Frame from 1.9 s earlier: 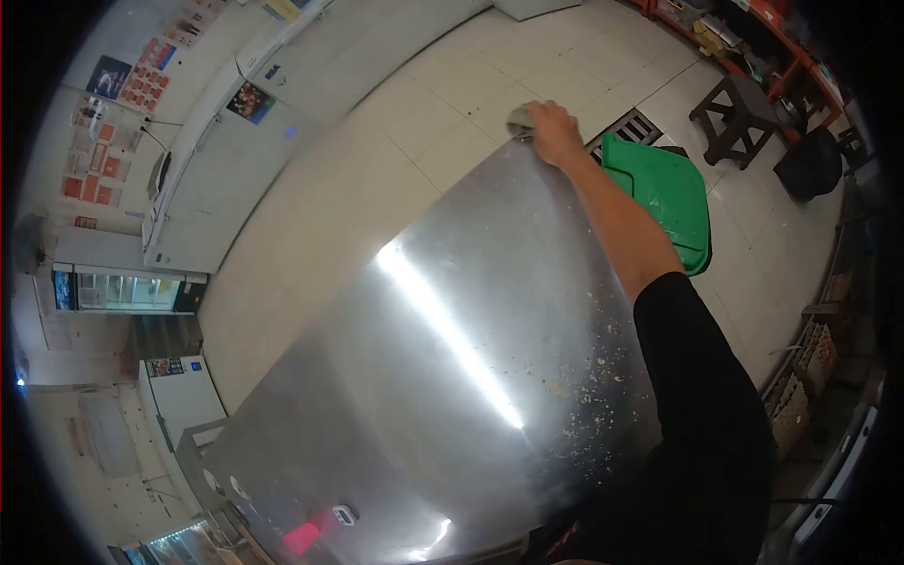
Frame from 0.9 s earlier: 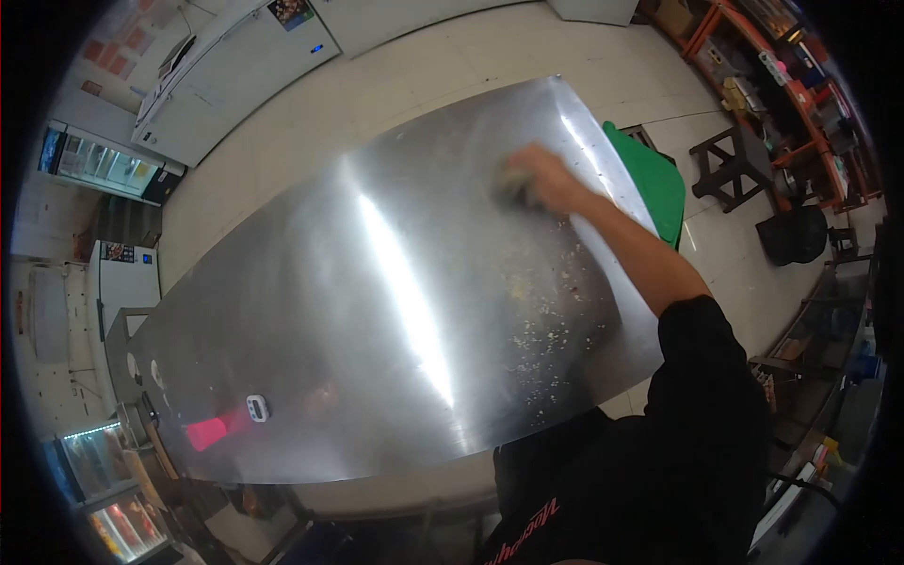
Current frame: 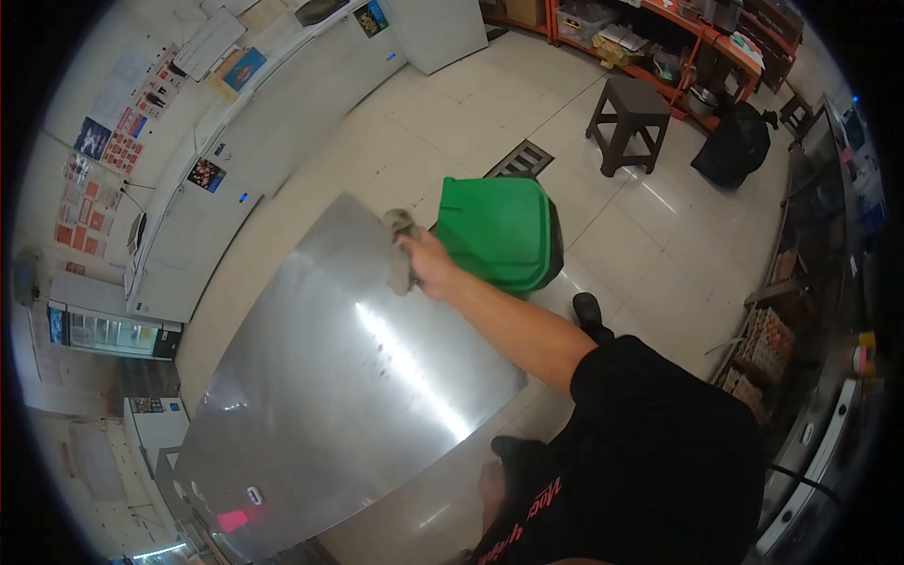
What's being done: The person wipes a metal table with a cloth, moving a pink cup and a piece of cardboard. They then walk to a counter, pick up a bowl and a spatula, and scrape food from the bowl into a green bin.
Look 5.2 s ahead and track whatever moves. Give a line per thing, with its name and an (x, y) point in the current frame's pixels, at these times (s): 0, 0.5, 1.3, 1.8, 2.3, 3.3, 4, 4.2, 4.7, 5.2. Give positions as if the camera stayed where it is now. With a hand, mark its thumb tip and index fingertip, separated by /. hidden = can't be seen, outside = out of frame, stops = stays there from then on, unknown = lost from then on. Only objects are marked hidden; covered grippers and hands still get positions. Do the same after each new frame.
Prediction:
grey cleaning cloth: (400, 249) (700, 199) (707, 280) (686, 368) (588, 287) (349, 474) (351, 463) (350, 456) (378, 383) (450, 234)
green pedal bin with lid: (496, 236) (500, 225) (525, 243) (519, 235) (519, 235) (519, 235) (498, 235) (493, 230) stops
left hand: (499, 465)/(498, 463) (517, 274)/(507, 289) (502, 297)/(488, 307) (576, 331)/(578, 319) (406, 424)/(399, 416) (352, 488)/(343, 482) (355, 468)/(334, 473) (356, 459)/(338, 458) (389, 391)/(364, 387) (444, 247)/(424, 230)
right hand: (401, 237)/(399, 232) (698, 190)/(695, 190) (707, 272)/(709, 273) (684, 360)/(688, 360) (587, 286)/(587, 273) (376, 490)/(362, 486) (572, 245)/(575, 238) (578, 278)/(579, 269) (628, 316)/(629, 311) (625, 303)/(628, 301)

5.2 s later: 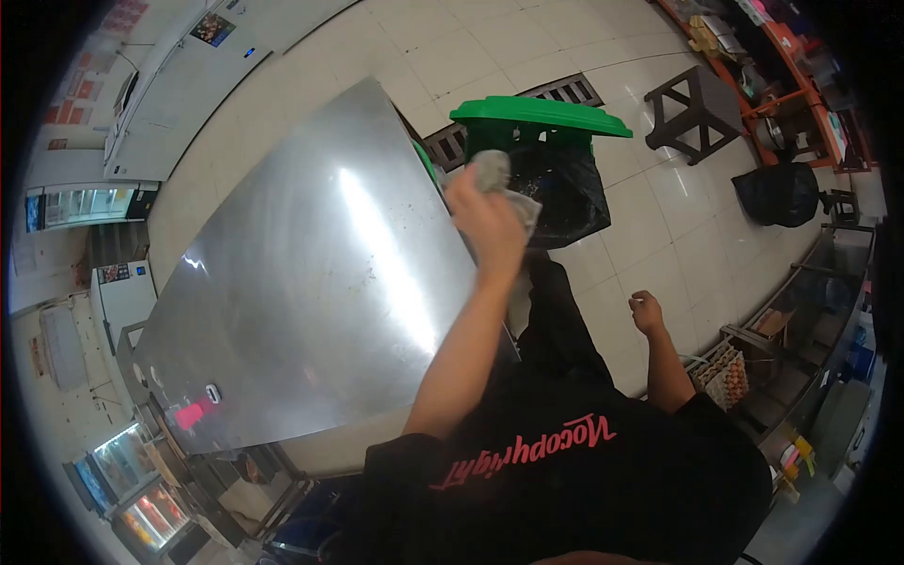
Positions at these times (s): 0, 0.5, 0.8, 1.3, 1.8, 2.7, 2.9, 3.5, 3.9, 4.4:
grey cleaning cloth: (497, 186) (285, 337) (322, 300) (494, 194) (278, 300) (316, 199) (300, 195) (524, 172) (522, 176) (543, 182)
left hand: (485, 199)/(466, 170) (277, 342)/(260, 333) (325, 311)/(306, 296) (476, 212)/(460, 184) (279, 308)/(262, 303) (320, 209)/(305, 194) (305, 204)/(292, 190) (507, 170)/(494, 149) (479, 200)/(468, 189) (465, 380)/(461, 372)
right hand: (629, 300)/(632, 297) (620, 308)/(620, 306) (624, 322)/(623, 321) (618, 318)/(618, 318) (615, 303)/(613, 303) (625, 302)/(624, 301) (635, 322)/(634, 321) (616, 274)/(619, 268) (543, 189)/(542, 189) (560, 201)/(569, 197)

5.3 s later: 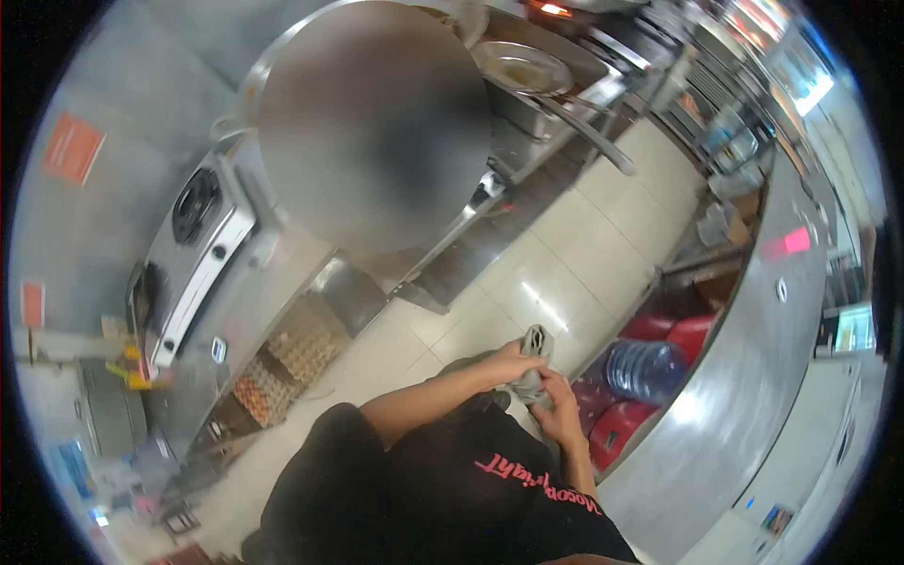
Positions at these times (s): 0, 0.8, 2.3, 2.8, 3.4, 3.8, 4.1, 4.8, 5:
left hand: (540, 363)/(536, 353) (441, 509)/(446, 509) outside outside outside outside outside outside outside
right hand: (536, 397)/(543, 369) (368, 316)/(362, 299) (277, 502)/(273, 499) (290, 546)/(294, 544) outside outside outside outside outside

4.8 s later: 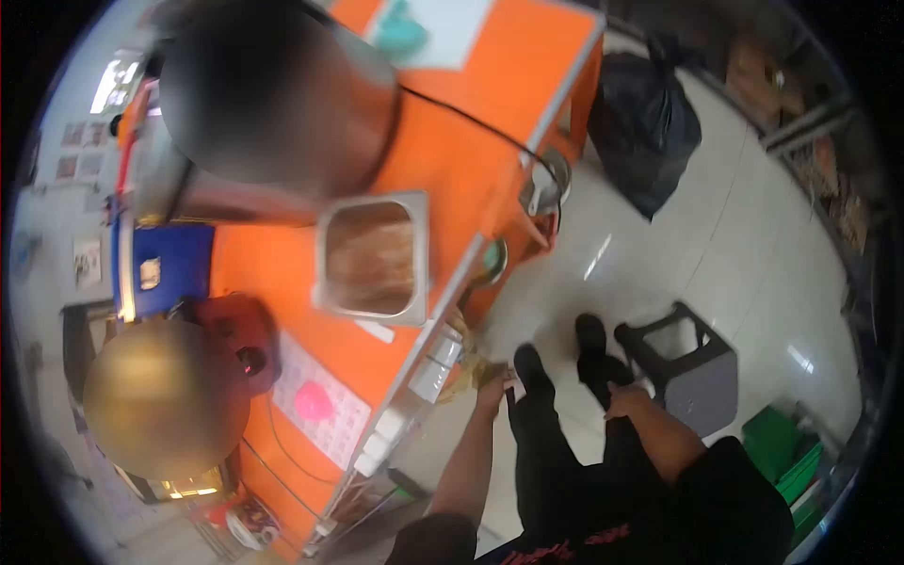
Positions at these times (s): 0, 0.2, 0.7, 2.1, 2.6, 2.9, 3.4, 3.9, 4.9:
steel mixing bowl with yellow food: (489, 263) (489, 263) (482, 257) (410, 558) (349, 538) (331, 534) (328, 537) (327, 535) outside
cream plastic spatula: (461, 266) (461, 266) (461, 266) (666, 269) (503, 272) (426, 221) (377, 242) (394, 287) (576, 412)
teal plastic scoop: (490, 258) (490, 258) (490, 258) (602, 418) (443, 431) (368, 383) (317, 326) (300, 330) (300, 330)
left hand: (505, 365)/(509, 361) (489, 304)/(496, 304) (495, 286)/(489, 283) (414, 520)/(410, 495) (383, 521)/(378, 498) (375, 527)/(372, 508) (373, 538)/(368, 520) (373, 537)/(365, 519) outside/(454, 534)
right hand: (607, 417)/(610, 383) (609, 414)/(629, 379) (617, 417)/(639, 391) outside outside/(330, 548) (280, 482)/(267, 451) (287, 389)/(273, 375) (315, 424)/(278, 413) outside

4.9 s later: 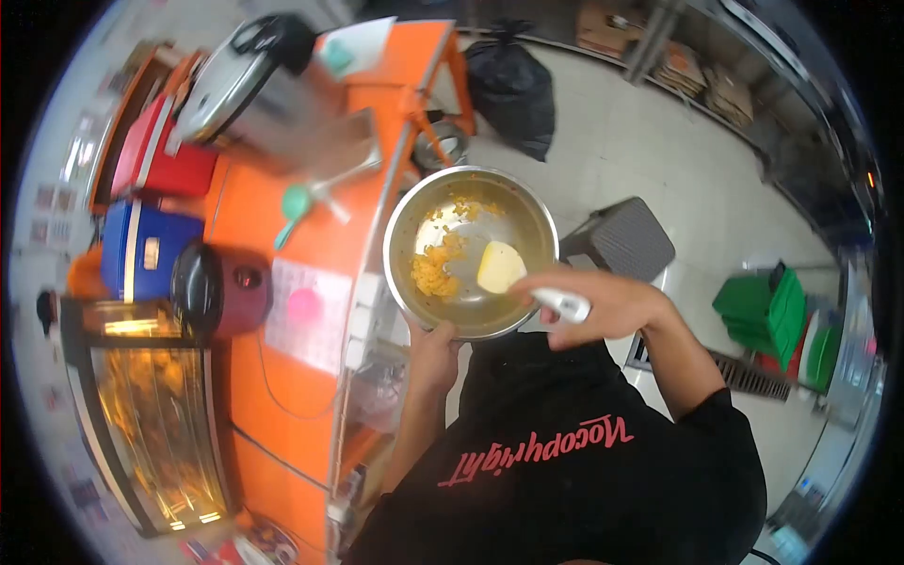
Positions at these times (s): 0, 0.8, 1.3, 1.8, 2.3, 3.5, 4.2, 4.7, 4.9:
steel mixing bowl with yellow food: (470, 253) (756, 368) (787, 313) (813, 290) (811, 263) (792, 196) (806, 228) (812, 242) (814, 252)
cream plastic spatula: (523, 280) (786, 363) (810, 318) (831, 289) (830, 259) (807, 202) (832, 240) (843, 261) (846, 273)
left hand: (455, 324)/(433, 285) (738, 366)/(749, 329) (777, 311)/(775, 290) (807, 280)/(806, 262) (808, 246)/(804, 239) (787, 177)/(782, 184) (802, 208)/(797, 214) (811, 226)/(803, 230) (814, 233)/(807, 239)
right hand: (547, 330)/(517, 293) (781, 389)/(778, 388) (808, 338)/(804, 331) (831, 303)/(826, 303) (830, 268)/(826, 272) (807, 211)/(804, 213) (830, 245)/(827, 248) (840, 267)/(838, 266) (843, 278)/(841, 278)

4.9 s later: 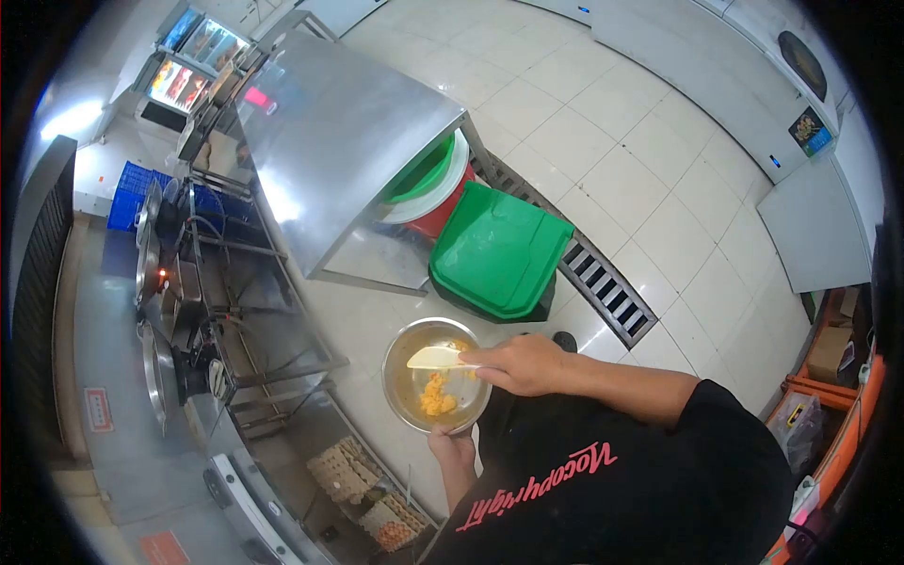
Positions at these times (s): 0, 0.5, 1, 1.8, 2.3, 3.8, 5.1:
steel mixing bowl with yellow food: (438, 374) (412, 351) (416, 363) (416, 409) (424, 395) (430, 392) (447, 423)
cream plastic spatula: (442, 360) (417, 331) (439, 318) (422, 305) (451, 290) (638, 297) (526, 236)
left hand: (449, 424)/(441, 399) (416, 398)/(415, 374) (419, 410)/(418, 387) (438, 447)/(427, 431) (447, 431)/(436, 417) (442, 439)/(428, 416) (476, 454)/(463, 443)
right hand: (481, 374)/(466, 360) (446, 354)/(437, 334) (467, 345)/(461, 324) (452, 314)/(438, 314) (479, 294)/(468, 295) (646, 329)/(641, 317) (547, 250)/(542, 249)

